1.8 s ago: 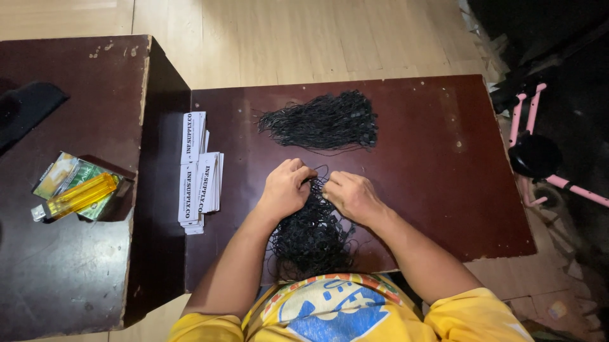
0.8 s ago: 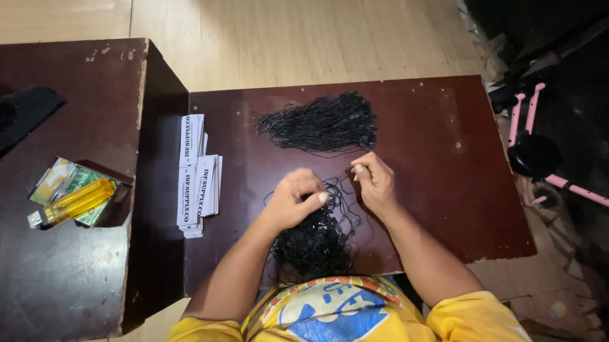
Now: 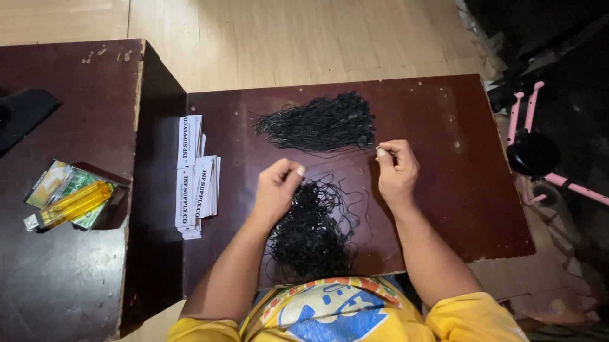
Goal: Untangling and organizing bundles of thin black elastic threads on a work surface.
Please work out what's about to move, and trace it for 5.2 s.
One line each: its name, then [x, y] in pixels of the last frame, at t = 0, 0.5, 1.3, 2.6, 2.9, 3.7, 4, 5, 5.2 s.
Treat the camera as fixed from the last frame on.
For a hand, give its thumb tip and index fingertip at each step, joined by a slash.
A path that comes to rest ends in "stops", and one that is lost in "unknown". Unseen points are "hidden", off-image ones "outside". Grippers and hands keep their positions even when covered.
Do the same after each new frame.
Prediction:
single black elastic thread: [341, 161] [324, 165] [330, 161] [327, 155] [327, 152] hidden hidden hidden hidden
left hand: [302, 170]/[305, 172] [284, 166]/[278, 167] [327, 196]/[321, 176] [320, 190]/[312, 169] [316, 181]/[313, 168] [307, 181]/[309, 178] [307, 182]/[310, 178] [307, 177]/[308, 181] [292, 165]/[294, 169]
right hand: [383, 148]/[380, 147] [364, 161]/[362, 159] [357, 171]/[350, 170] [346, 173]/[344, 166] [347, 173]/[344, 162] [325, 224]/[329, 216] [325, 213]/[334, 211] [374, 154]/[375, 152] [380, 151]/[381, 149]

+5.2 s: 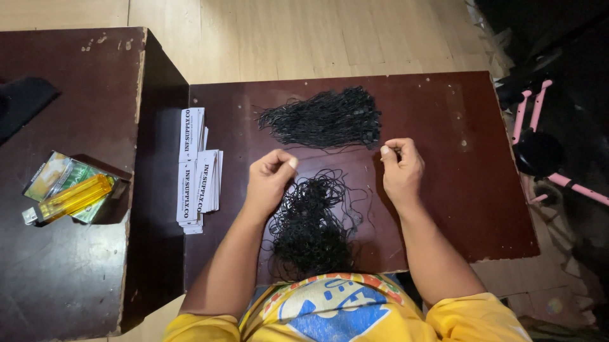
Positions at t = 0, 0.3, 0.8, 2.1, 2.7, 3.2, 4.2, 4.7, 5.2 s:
single black elastic thread: [339, 160] [328, 158] [331, 153] [333, 149] hidden hidden hidden hidden hidden
left hand: [297, 161]/[298, 164] [288, 161]/[285, 159] [291, 161]/[290, 158] [329, 186]/[330, 161] [305, 176]/[309, 172] [306, 176]/[310, 172] [335, 192]/[332, 184] [333, 195]/[333, 190] [329, 193]/[332, 186]
right hand: [386, 148]/[388, 146] [367, 157]/[367, 155] [374, 154]/[373, 148] [352, 170]/[350, 158] [321, 205]/[322, 203] [336, 191]/[333, 191] [338, 185]/[335, 182] [337, 186]/[336, 182] [336, 192]/[336, 185]

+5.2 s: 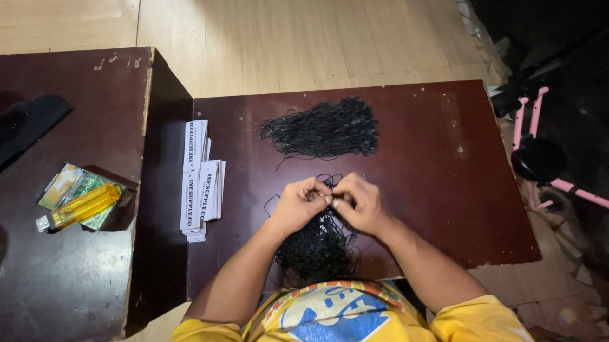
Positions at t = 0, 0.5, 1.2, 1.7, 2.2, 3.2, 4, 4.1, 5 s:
single black elastic thread: [330, 197] [329, 196] [332, 197] [335, 194] [334, 193] [351, 181] [332, 163] [330, 163] [325, 158]
left hand: [328, 200]/[331, 193] [328, 198]/[331, 183] [332, 198]/[332, 182] [332, 199]/[333, 189] [331, 198]/[332, 194] [330, 202]/[330, 203] [288, 165]/[285, 166] [287, 166]/[283, 167] [292, 171]/[289, 171]
right hand: [335, 199]/[334, 192] [329, 203]/[331, 198] [334, 194]/[335, 196] [339, 192]/[338, 195] [337, 192]/[335, 191] [381, 160]/[379, 160] [378, 154]/[380, 152] [374, 156]/[375, 154] [364, 167]/[357, 158]

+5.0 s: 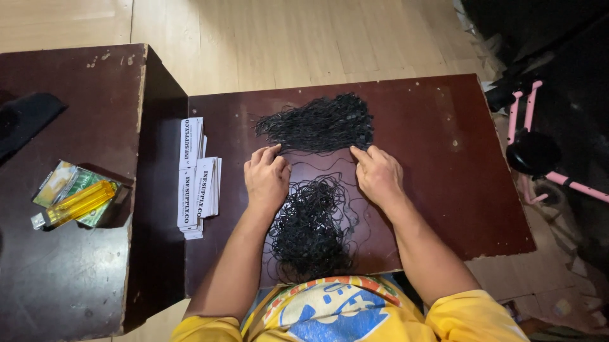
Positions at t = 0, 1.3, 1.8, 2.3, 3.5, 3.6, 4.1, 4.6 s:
left hand: [289, 167]/[285, 167] [284, 166]/[280, 164] [309, 183]/[308, 179] [308, 180]/[303, 168] [316, 192]/[308, 181] [314, 190]/[307, 184] [316, 194]/[307, 185] [313, 189]/[306, 185]
right hand: [360, 163]/[353, 153] [372, 153]/[369, 150] [359, 170]/[354, 169] [358, 165]/[358, 154] [356, 166]/[354, 157] [356, 166]/[354, 157] [350, 169]/[347, 161] [328, 196]/[330, 190]

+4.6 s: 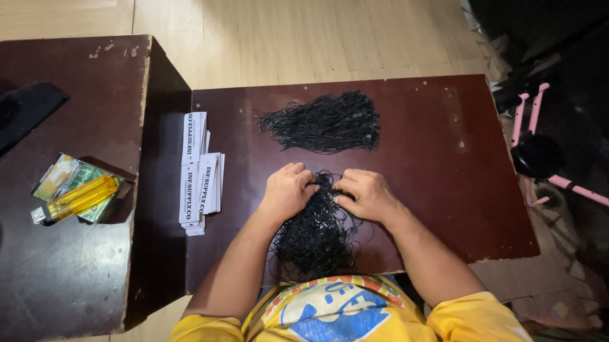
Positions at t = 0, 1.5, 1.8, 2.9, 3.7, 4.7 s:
left hand: [317, 187]/[310, 184] [318, 189]/[311, 185] [319, 189]/[312, 183] [333, 190]/[332, 173] [329, 194]/[324, 191] [330, 192]/[326, 188]

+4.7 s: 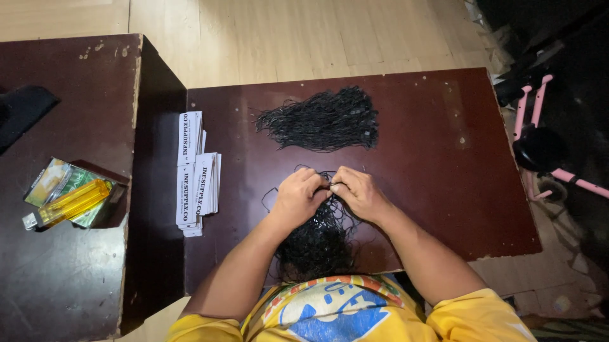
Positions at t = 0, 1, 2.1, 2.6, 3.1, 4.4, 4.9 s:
left hand: [329, 191]/[324, 187] [326, 189]/[323, 187] [320, 183]/[317, 180] [321, 182]/[322, 170] [323, 186]/[325, 174] [249, 322]/[236, 333] unknown
right hand: [332, 184]/[333, 188] [329, 191]/[327, 187] [339, 178]/[335, 173] [336, 177]/[335, 176] stops

